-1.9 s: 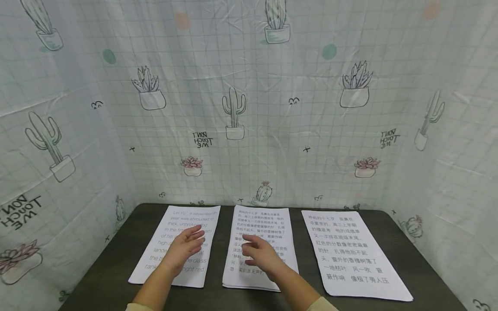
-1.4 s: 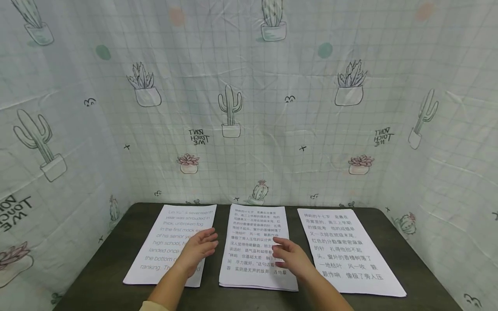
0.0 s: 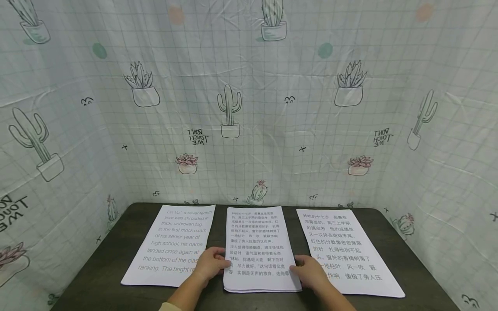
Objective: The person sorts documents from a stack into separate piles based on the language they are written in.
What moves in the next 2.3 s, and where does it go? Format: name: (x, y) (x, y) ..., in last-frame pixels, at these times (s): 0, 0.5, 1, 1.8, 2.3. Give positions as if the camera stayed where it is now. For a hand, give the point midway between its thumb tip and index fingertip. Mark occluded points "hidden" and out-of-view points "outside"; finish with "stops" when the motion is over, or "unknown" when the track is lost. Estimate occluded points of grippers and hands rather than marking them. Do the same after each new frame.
white sheet with small Chinese text: (259, 244) (259, 243) (258, 241) (257, 235) (259, 224)
left hand: (237, 256) (236, 256) (236, 257) (232, 252) (235, 241)
right hand: (301, 262) (301, 262) (301, 264) (301, 255) (307, 246)

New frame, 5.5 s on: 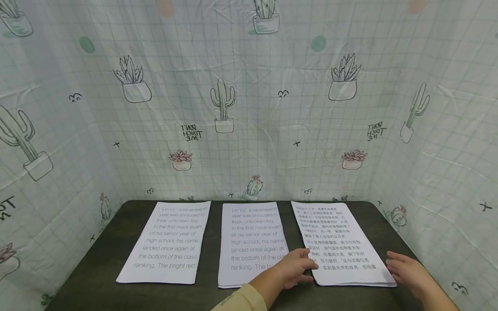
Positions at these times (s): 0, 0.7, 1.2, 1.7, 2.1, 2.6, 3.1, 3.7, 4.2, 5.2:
white sheet with English text: (253, 241) (253, 241) (253, 241) (253, 241) (253, 241) (254, 240) (253, 239) (253, 239) (253, 240) (249, 219)
left hand: (322, 256) (292, 240) (255, 232) (228, 234) (224, 247) (230, 254) (231, 254) (230, 250) (230, 250) (222, 239)
right hand: (393, 258) (361, 237) (331, 232) (304, 236) (299, 249) (295, 257) (294, 257) (293, 257) (293, 256) (294, 241)

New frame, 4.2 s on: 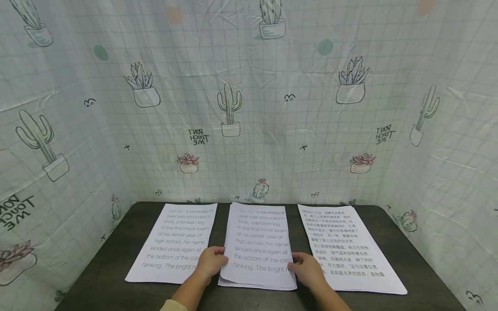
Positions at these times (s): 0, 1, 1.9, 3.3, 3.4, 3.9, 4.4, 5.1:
white sheet with English text: (258, 243) (254, 222) (215, 220) (178, 230) (179, 232) (179, 237) (180, 242) (180, 242)
left hand: (236, 253) (228, 241) (188, 241) (146, 251) (146, 252) (147, 255) (147, 255) (154, 249)
right hand: (299, 259) (300, 245) (259, 241) (217, 248) (216, 249) (215, 254) (213, 259) (216, 254)

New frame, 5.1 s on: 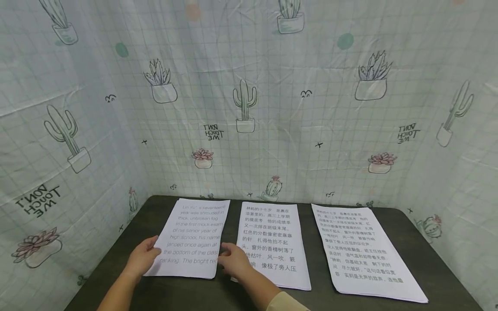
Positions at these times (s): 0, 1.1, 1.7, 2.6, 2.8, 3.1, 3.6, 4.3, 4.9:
white sheet with large Chinese text: (270, 242) (270, 242) (270, 242) (270, 242) (270, 242) (270, 242) (270, 242) (270, 237) (269, 228)
left hand: (168, 241) (223, 237) (237, 239) (241, 248) (242, 252) (244, 256) (245, 254) (245, 254) (243, 244)
right hand: (228, 250) (269, 241) (309, 242) (317, 256) (316, 259) (313, 265) (312, 267) (312, 259) (313, 249)

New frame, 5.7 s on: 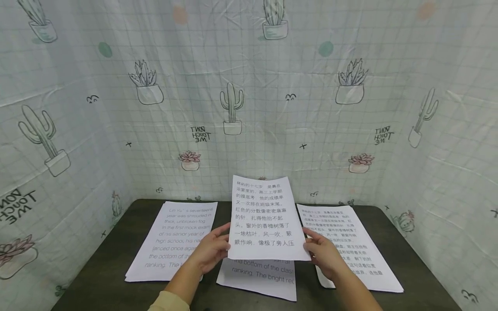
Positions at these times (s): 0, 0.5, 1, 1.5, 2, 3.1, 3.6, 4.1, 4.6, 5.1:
white sheet with large Chinese text: (265, 217) (287, 218) (312, 221) (332, 228) (340, 235) (340, 244) stops
left hand: (240, 234) (262, 233) (285, 235) (306, 244) (317, 252) (321, 258) (308, 250) (282, 238) (245, 230) (237, 237)
right hand: (311, 236) (335, 237) (361, 242) (385, 249) (395, 255) (392, 251) (363, 240) (337, 237) (313, 236) (306, 242)

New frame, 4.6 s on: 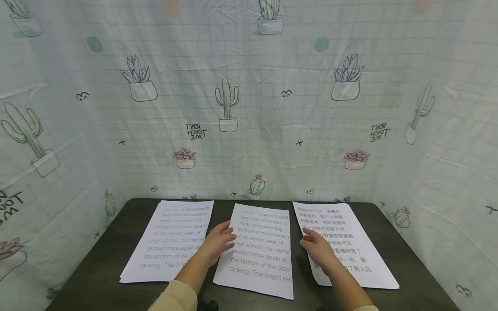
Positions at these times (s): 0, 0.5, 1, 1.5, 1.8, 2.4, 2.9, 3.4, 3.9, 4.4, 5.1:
white sheet with English text: (258, 246) (258, 246) (258, 249) (258, 251) (258, 246) (255, 221) (248, 215) (229, 215) (208, 217) (189, 223) (178, 231)
left hand: (242, 228) (233, 236) (227, 249) (232, 258) (232, 254) (229, 229) (221, 225) (202, 226) (181, 229) (161, 236) (151, 243)
right hand: (310, 234) (303, 240) (303, 253) (299, 261) (299, 256) (296, 232) (290, 227) (272, 226) (250, 229) (231, 233) (219, 241)

